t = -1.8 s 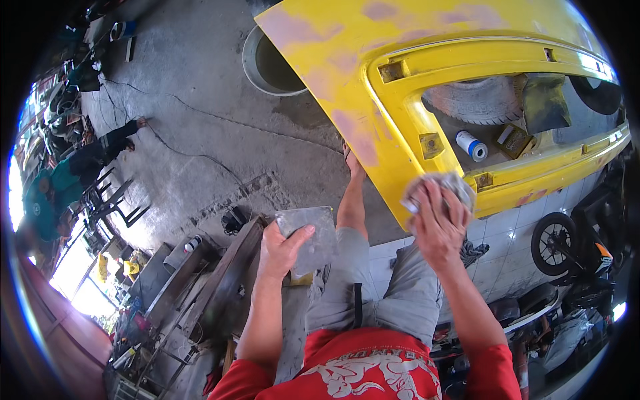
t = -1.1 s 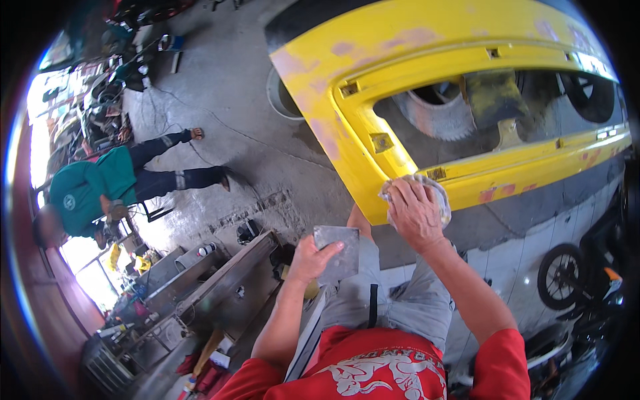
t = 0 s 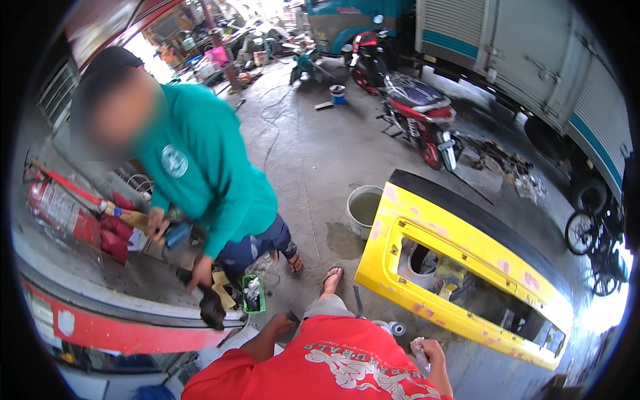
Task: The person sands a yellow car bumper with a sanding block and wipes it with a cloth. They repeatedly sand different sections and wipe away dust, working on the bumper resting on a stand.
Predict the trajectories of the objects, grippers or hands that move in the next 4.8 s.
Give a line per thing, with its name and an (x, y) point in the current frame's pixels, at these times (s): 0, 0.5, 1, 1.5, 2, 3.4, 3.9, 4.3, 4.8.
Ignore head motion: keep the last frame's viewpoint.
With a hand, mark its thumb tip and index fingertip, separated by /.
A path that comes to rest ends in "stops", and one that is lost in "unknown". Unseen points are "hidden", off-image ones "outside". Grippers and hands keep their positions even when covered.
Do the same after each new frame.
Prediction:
flat gray square sanding plate: (289, 326) (312, 273) (298, 243) (294, 216) (304, 219) (391, 295) (410, 304) (407, 331) (440, 346)
stained white cloth: (421, 354) (400, 388) (384, 286) (374, 260) (378, 283) (257, 394) (268, 378) outside outside
left hand: (295, 325)/(290, 321) (317, 273)/(310, 267) (305, 242)/(301, 237) (302, 218)/(298, 214) (312, 220)/(308, 216) (392, 294)/(397, 296) (414, 304)/(418, 304) (409, 331)/(414, 328) (443, 345)/(442, 343)
right hand: (419, 341)/(417, 346) (417, 382)/(409, 376) (385, 276)/(386, 280) (368, 247)/(379, 246) (369, 274)/(379, 268) (268, 391)/(258, 397) (276, 383)/(277, 382) outside outside

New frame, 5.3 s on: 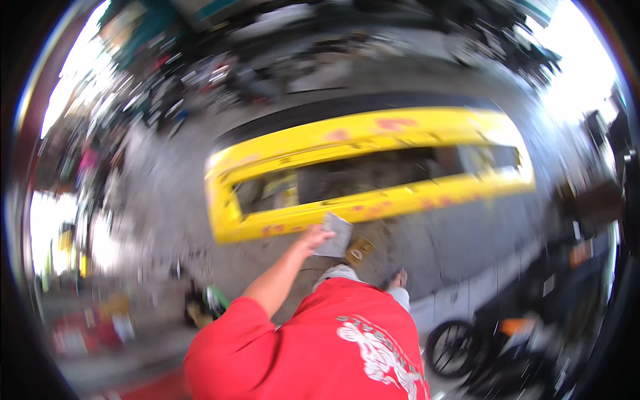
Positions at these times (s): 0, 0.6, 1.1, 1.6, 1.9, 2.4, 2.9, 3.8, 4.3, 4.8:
flat gray square sanding plate: (335, 235) (299, 290) (237, 333) (219, 315) (223, 338) (139, 240) (131, 236) (100, 213) (92, 204) (82, 184)
stained white cloth: (391, 338) (463, 268) (402, 280) hidden hidden hidden (157, 161) (110, 228) (107, 256) (117, 261)
black plastic chair: (113, 222) (113, 222) (113, 222) (113, 222) (113, 222) (113, 222) (113, 222) (113, 223) (108, 204) (100, 174)
left hand: (333, 234)/(331, 231) (293, 294)/(294, 288) (223, 314)/(238, 320) (212, 303)/(224, 307) (216, 332)/(220, 336) (137, 234)/(140, 236) (131, 230)/(134, 233) (100, 206)/(103, 210) (93, 194)/(95, 196) (82, 174)/(86, 173)
right hand: (411, 349)/(408, 351) (455, 269)/(454, 269) (395, 280)/(402, 278) (284, 239)/(294, 237) (218, 206)/(227, 205) (177, 191)/(185, 189) (154, 162)/(159, 159) (110, 226)/(113, 229) (107, 252)/(108, 258) (116, 256)/(120, 262)

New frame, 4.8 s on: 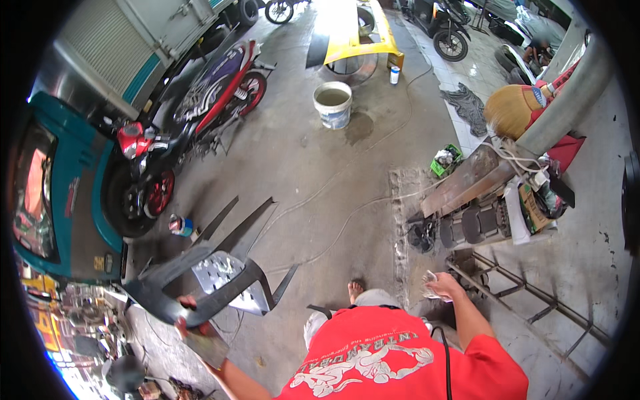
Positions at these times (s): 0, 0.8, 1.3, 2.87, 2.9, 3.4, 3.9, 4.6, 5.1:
flat gray square sanding plate: (207, 347) (408, 41) (447, 31) (421, 37) (420, 38) (413, 43) (422, 53) (408, 42) (402, 49)
stained white cloth: (434, 286) (460, 103) (488, 67) (448, 23) (448, 23) (450, 28) (455, 29) (404, 10) (397, 19)
black plastic chair: (215, 278) (403, 73) (447, 46) (402, 35) stops
left hand: (175, 318)/(183, 303) (419, 33)/(416, 34) (453, 25)/(453, 25) (418, 33)/(414, 36) (415, 34)/(412, 37) (406, 40)/(403, 43) (415, 51)/(416, 54) (401, 42)/(396, 46) (391, 50)/(387, 51)
right hand: (426, 286)/(432, 282) (459, 100)/(458, 103) (486, 63)/(487, 67) (441, 21)/(443, 23) (442, 20)/(444, 23) (443, 25)/(444, 26) (448, 27)/(449, 28) (402, 11)/(402, 11) (398, 21)/(397, 21)

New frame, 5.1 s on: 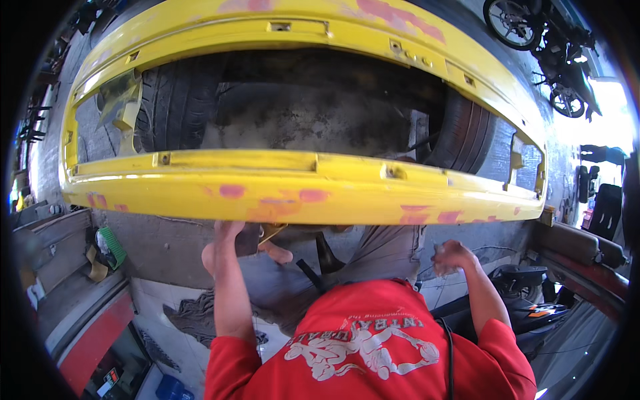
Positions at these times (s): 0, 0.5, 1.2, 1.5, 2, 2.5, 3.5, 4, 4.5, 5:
flat gray square sanding plate: (246, 239) (291, 270) (267, 246) (263, 241) (255, 231) (288, 284) (359, 225) (386, 219) (391, 226) (401, 223)
stained white cloth: (443, 260) (451, 245) (410, 194) (273, 185) (434, 201) (328, 186) (476, 204) stops
left hand: (249, 204)/(241, 190) (303, 226)/(299, 213) (275, 236)/(257, 203) (260, 215)/(247, 183) (266, 210)/(249, 185) (257, 252)/(284, 250) (346, 239)/(365, 211) (366, 232)/(390, 199) (375, 235)/(397, 204) (386, 233)/(405, 200)
right hand: (432, 260)/(440, 258) (445, 254)/(446, 246) (395, 216)/(392, 185) (259, 225)/(236, 185) (416, 216)/(422, 190) (315, 210)/(296, 181) (442, 227)/(475, 190) (442, 224)/(474, 189) (441, 226)/(471, 188) (442, 230)/(470, 186)

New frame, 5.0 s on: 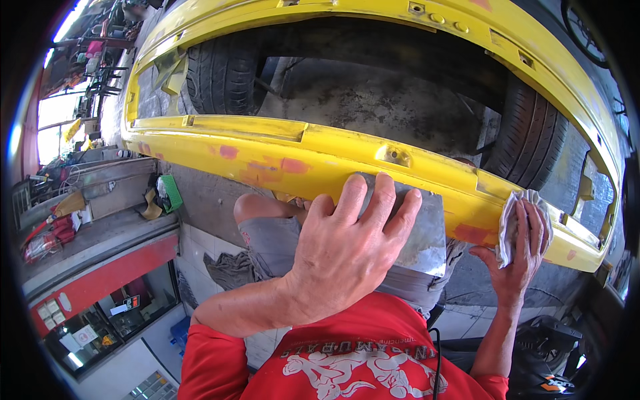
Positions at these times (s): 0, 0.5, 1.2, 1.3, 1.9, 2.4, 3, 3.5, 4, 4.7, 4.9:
flat gray square sanding plate: (400, 224) (421, 218) (420, 229) (422, 229) (446, 216) (417, 227) (425, 228) (384, 247) (215, 239) (274, 196) (279, 227)
stained white cloth: (524, 226) (524, 224) (522, 218) (522, 218) (510, 202) (507, 206) (507, 206) (506, 208) (331, 172) (522, 222) (492, 192)
left hand: (379, 231)/(411, 196) (403, 219)/(434, 187) (400, 235)/(429, 201) (404, 236)/(431, 203) (437, 216)/(449, 181) (393, 237)/(423, 205) (400, 240)/(426, 207) (358, 249)/(386, 216) (224, 253)/(212, 222) (263, 206)/(269, 181) (276, 229)/(283, 202)
right hand: (471, 251)/(520, 204) (471, 253)/(520, 202) (470, 247)/(516, 197) (469, 246)/(516, 196) (487, 217)/(503, 180) (463, 230)/(499, 188) (463, 233)/(497, 189) (484, 229)/(495, 192) (304, 204)/(281, 162) (505, 219)/(519, 201) (458, 197)/(482, 182)

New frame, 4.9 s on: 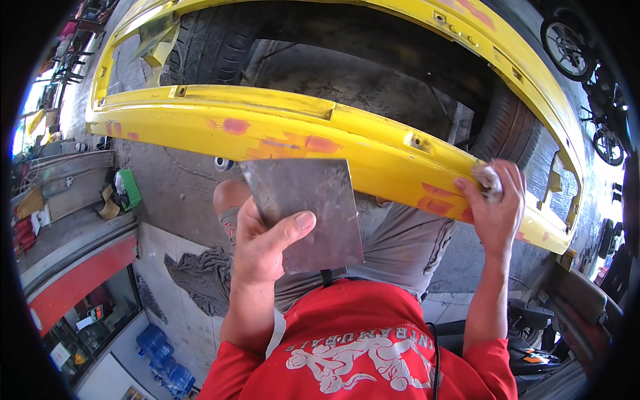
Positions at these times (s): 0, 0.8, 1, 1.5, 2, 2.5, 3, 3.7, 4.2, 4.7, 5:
flat gray square sanding plate: (305, 213) (345, 190) (360, 186) (374, 185) (378, 182) (407, 190) (408, 188) (418, 192) (444, 195) (304, 227) (270, 222)
stained white cloth: (488, 180) (530, 208) (531, 210) (530, 208) (529, 208) (529, 208) (527, 208) (526, 208) (527, 207) (448, 185) (425, 171)
left hand: (303, 215)/(307, 185) (349, 203)/(372, 177) (369, 199)/(386, 174) (380, 199)/(399, 187) (394, 193)/(413, 181) (409, 205)/(425, 194) (428, 202)/(446, 192) (435, 210)/(448, 201) (452, 211)/(464, 202) (322, 243)/(308, 209) (253, 223)/(252, 202)
right hand: (458, 184)/(479, 171) (508, 212)/(526, 197) (507, 216)/(527, 200) (505, 216)/(526, 199) (506, 215)/(527, 199) (505, 216)/(525, 197) (503, 218)/(525, 197) (500, 217)/(523, 197) (501, 217)/(523, 197) (415, 201)/(413, 169) (409, 179)/(407, 157)

